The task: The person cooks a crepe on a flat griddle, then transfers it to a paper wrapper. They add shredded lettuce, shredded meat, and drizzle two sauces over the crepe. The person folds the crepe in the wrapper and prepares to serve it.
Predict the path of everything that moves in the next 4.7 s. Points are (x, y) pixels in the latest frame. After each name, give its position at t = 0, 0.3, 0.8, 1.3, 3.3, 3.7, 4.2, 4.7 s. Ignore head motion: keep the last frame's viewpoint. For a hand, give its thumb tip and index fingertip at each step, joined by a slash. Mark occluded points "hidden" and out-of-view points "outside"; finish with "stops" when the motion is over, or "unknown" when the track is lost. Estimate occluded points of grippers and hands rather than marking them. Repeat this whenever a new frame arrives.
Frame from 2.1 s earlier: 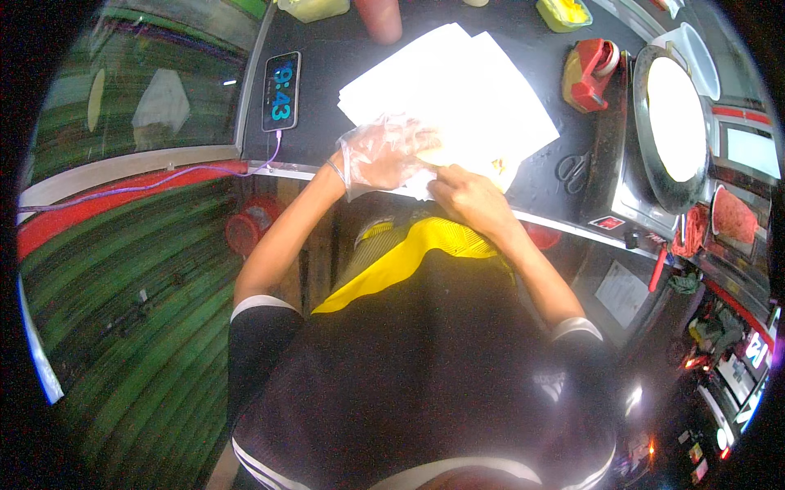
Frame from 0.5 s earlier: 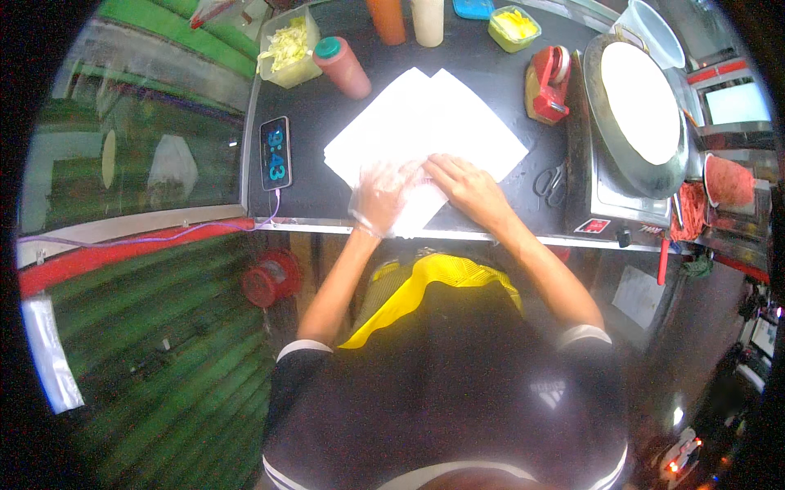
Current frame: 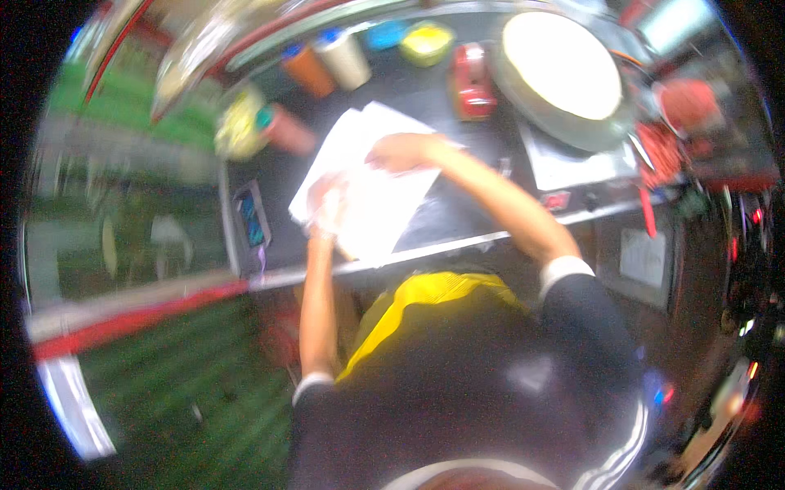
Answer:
kebab roll in white paper wrapper with red print: (365, 179) (373, 169) (376, 163) (383, 163) (386, 163) (383, 173) (389, 160) (393, 167)
metal tongs: (642, 152) (642, 152) (624, 134) (630, 91) (652, 116) hidden hidden hidden
left hand: (350, 187)/(347, 172) (349, 176)/(342, 164) (351, 178)/(341, 166) (359, 174)/(349, 162) (363, 174)/(354, 163) (358, 164)/(352, 160) (378, 150)/(360, 142) (373, 148)/(362, 139)
right hand: (380, 175)/(368, 168) (492, 145)/(487, 118) (622, 144)/(627, 137) (645, 109)/(643, 118) (653, 132)/(656, 115) (615, 133)/(622, 115) (371, 194)/(350, 173) (367, 199)/(342, 177)

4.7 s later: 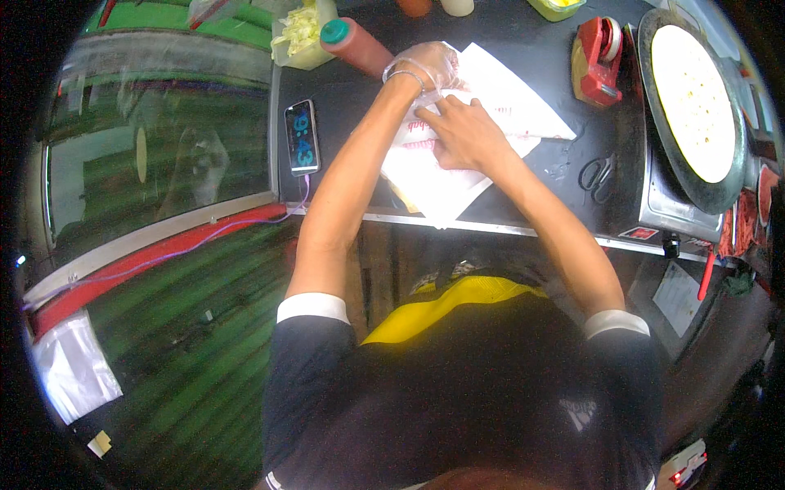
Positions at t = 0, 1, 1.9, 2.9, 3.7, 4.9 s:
kebab roll in white paper wrapper with red print: (481, 118) (474, 149) (457, 144) (482, 116) (471, 124) (468, 144)
left hand: (463, 89)/(450, 74) (416, 159)/(416, 156) (417, 146)/(412, 144) (404, 108)/(394, 103) (424, 141)/(412, 122) (430, 170)/(421, 155)
right hand: (443, 146)/(420, 114) (455, 173)/(429, 145) (444, 152)/(438, 134) (432, 157)/(414, 136) (462, 153)/(438, 118) (489, 141)/(467, 125)

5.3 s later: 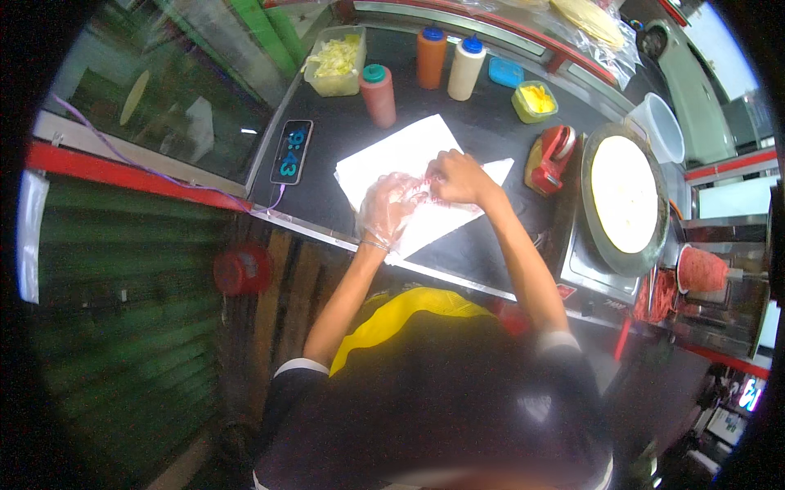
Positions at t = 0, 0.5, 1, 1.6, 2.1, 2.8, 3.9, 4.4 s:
kebab roll in white paper wrapper with red print: (434, 187) (429, 179) (432, 178) (428, 185) (429, 183) hidden (474, 177) (474, 177)
round flat crepe: (624, 194) (624, 194) (624, 194) (624, 194) (624, 194) (626, 192) (622, 193) (608, 189)
metal tongs: hidden hidden hidden hidden hidden (647, 274) (659, 206) (639, 177)
left hand: (421, 195)/(417, 182) (402, 195)/(408, 172) (390, 191)/(405, 172) (399, 192)/(413, 184) (395, 192)/(401, 180) (613, 215)/(617, 193) (441, 111)/(439, 108) (438, 132)/(442, 132)
right hand: (436, 190)/(430, 173) (536, 199)/(556, 189) (547, 167)/(539, 166) (455, 191)/(455, 192) (447, 204)/(459, 214) (642, 286)/(650, 284) (665, 233)/(669, 215) (662, 201)/(653, 199)

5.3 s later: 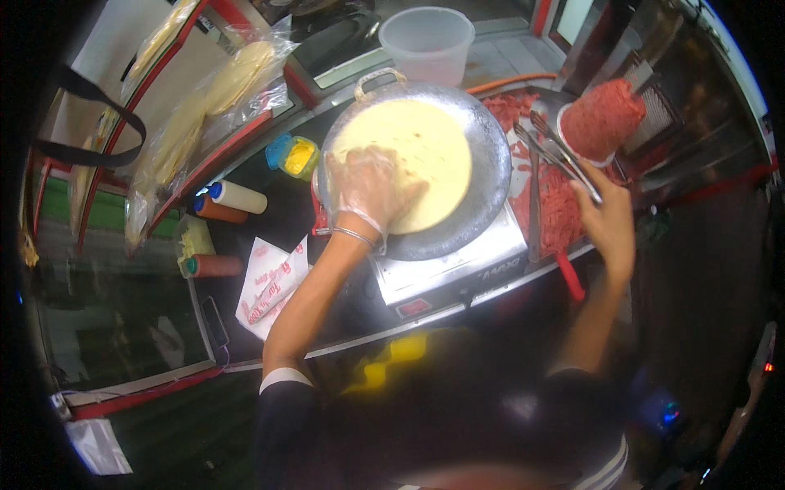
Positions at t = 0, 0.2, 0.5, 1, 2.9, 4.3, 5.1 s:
kebab roll in white paper wrapper with red print: (276, 285) (276, 285) (276, 285) (288, 282) (308, 278) (277, 267) (242, 307)
metal tongs: (558, 157) (527, 173) (541, 206) stops
black stove knob: (466, 300) (466, 300) (472, 298) (481, 296) (542, 320) (464, 300) (464, 300)
left hand: (428, 181)/(395, 151) (433, 171)/(412, 150) (272, 228)/(278, 212) (244, 328)/(252, 323) (249, 354)/(243, 345) (286, 295)/(268, 284) (269, 307)/(261, 295)
right hand: (571, 180)/(574, 159) (545, 187)/(550, 171) (476, 286)/(482, 280) (497, 306)/(492, 288) (541, 317)/(543, 313) (255, 280)/(272, 256) (241, 326)/(239, 306)

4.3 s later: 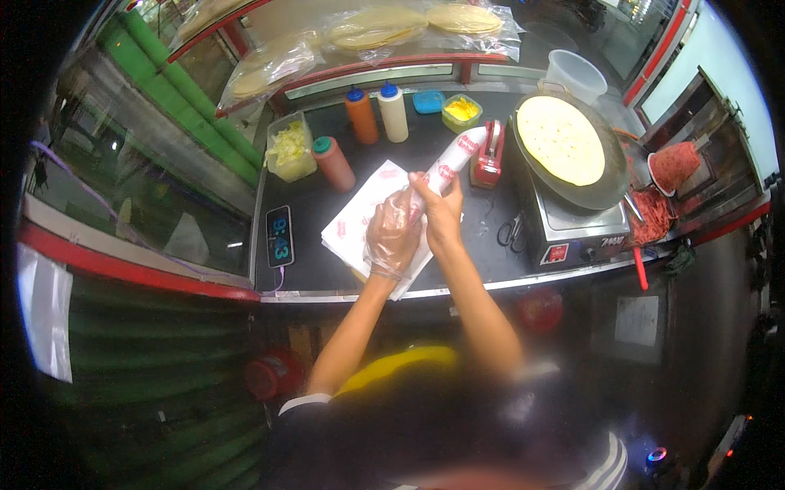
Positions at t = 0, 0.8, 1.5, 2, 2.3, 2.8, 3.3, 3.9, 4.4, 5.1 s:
kebab roll in white paper wrapper with red print: (439, 175) (384, 197) (398, 234) (392, 273) (394, 272) (399, 273) (402, 270) (402, 196) (254, 58) (297, 38)
metal tongs: (634, 207) (634, 207) (634, 207) (634, 207) (634, 207) (634, 207) (634, 207) (634, 207) (634, 207) (621, 191)
left hand: (419, 212)/(410, 192) (405, 214)/(397, 201) (386, 240)/(378, 237) (395, 272)/(391, 271) (395, 272)/(388, 273) (400, 272)/(395, 269) (407, 266)/(400, 263) (343, 277)/(348, 275) (335, 308)/(345, 306) (577, 154)/(566, 133)
right hand: (413, 176)/(430, 166) (385, 212)/(386, 192) (426, 233)/(428, 231) (500, 171)/(491, 166) (487, 162)/(482, 163) (475, 200)/(472, 194) (419, 249)/(427, 224) (392, 200)/(404, 161) (258, 62)/(267, 45) (623, 198)/(629, 186)

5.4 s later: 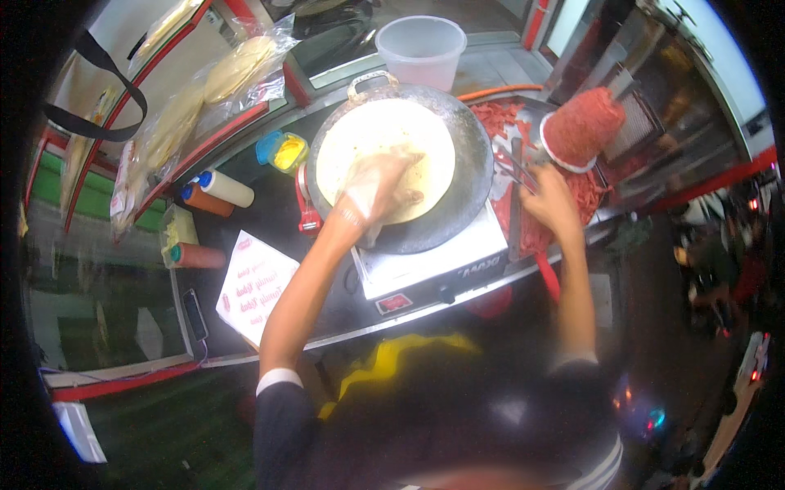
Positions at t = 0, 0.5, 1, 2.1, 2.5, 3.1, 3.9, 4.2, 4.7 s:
round flat crepe: (385, 160) (382, 161) (381, 173) (371, 145) (391, 154) stops
metal tongs: (515, 170) (423, 119) (434, 123) (475, 84) (492, 130) (564, 137) (549, 150) (573, 175) (583, 197)
left hand: (428, 183)/(418, 157) (386, 202)/(375, 200) (223, 299)/(227, 294) (259, 199)/(258, 187) (405, 163)/(393, 144) (171, 24)/(172, 18) outside outside outside
right hand: (523, 184)/(529, 158) (441, 126)/(443, 139) (482, 133)/(467, 103) (520, 82)/(502, 56) (523, 163)/(520, 143) (568, 183)/(547, 185) (550, 203)/(539, 216) (566, 224)/(552, 236) (573, 245)/(555, 255)

